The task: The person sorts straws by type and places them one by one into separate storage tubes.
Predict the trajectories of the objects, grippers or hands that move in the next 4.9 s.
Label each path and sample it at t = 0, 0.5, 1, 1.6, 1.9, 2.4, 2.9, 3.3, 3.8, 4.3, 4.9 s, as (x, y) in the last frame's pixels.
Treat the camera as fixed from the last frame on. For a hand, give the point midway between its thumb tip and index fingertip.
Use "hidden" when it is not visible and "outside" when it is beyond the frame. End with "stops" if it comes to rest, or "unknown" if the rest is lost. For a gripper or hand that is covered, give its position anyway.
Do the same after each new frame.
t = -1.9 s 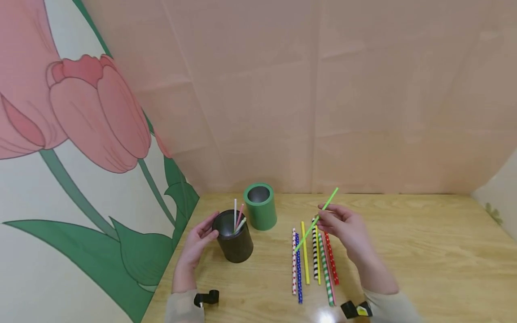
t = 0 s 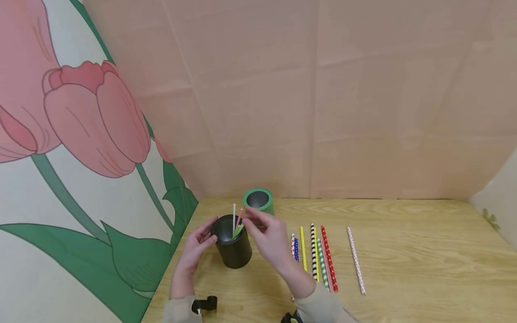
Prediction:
right hand: (252, 214) (262, 211) (287, 213) (328, 237) (330, 247) (332, 250) (334, 252) (335, 255) (334, 257) (334, 259) (335, 264)

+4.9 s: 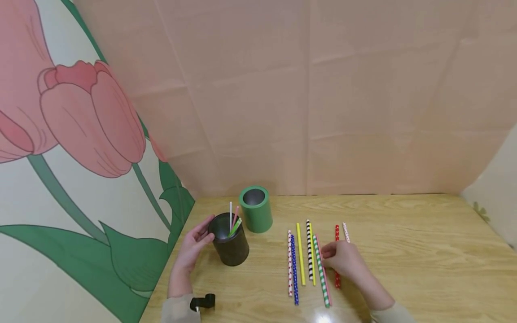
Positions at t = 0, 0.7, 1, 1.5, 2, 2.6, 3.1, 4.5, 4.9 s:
thin pink straw: (325, 271) (324, 269) (324, 267) (323, 265) (326, 266) (326, 265) (326, 266) (329, 230) (312, 225)
right hand: (331, 259) (332, 258) (332, 255) (331, 254) (331, 256) (332, 256) (333, 253) (338, 219) (321, 215)

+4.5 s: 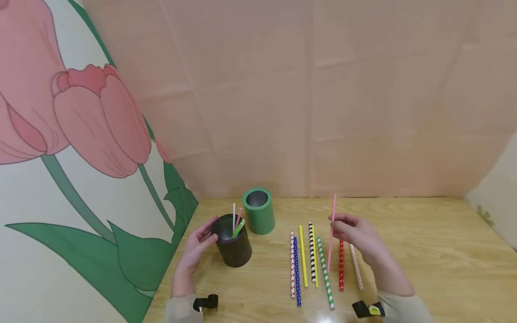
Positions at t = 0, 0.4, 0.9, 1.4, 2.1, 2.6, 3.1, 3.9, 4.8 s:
thin pink straw: (332, 232) (315, 226) (286, 212) (248, 211) (243, 219) (238, 222) stops
right hand: (340, 221) (324, 217) (297, 205) (258, 209) (249, 218) (270, 213) (314, 225) (327, 242) (325, 247)

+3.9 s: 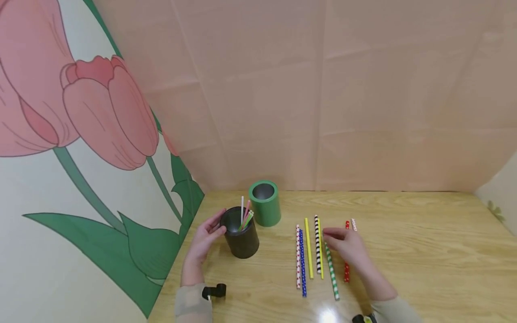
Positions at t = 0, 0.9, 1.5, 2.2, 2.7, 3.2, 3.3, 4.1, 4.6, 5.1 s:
thin yellow straw: (321, 249) (321, 249) (321, 249) (320, 249) (321, 250) (322, 250) (322, 249) (326, 243) (334, 237) (337, 231)
right hand: (334, 234) (332, 239) (331, 241) (331, 243) (331, 243) (330, 244) (331, 244) (334, 235) (343, 229) (347, 221)

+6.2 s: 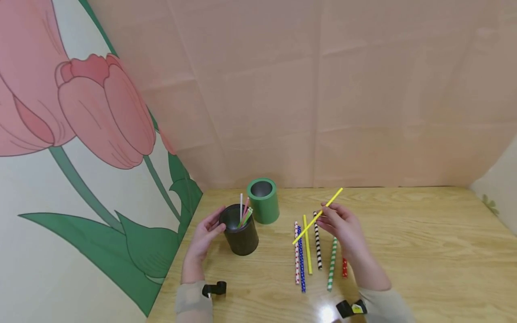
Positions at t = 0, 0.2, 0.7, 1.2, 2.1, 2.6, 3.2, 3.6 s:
thin yellow straw: (317, 216) (314, 214) (296, 214) (273, 209) (251, 210) (244, 217) stops
left hand: (234, 216) (234, 216) (235, 216) (234, 216) (234, 216) (234, 216) (228, 202) (246, 181)
right hand: (331, 208) (328, 205) (313, 205) (287, 204) (260, 207) (265, 207) (307, 203) (336, 207)

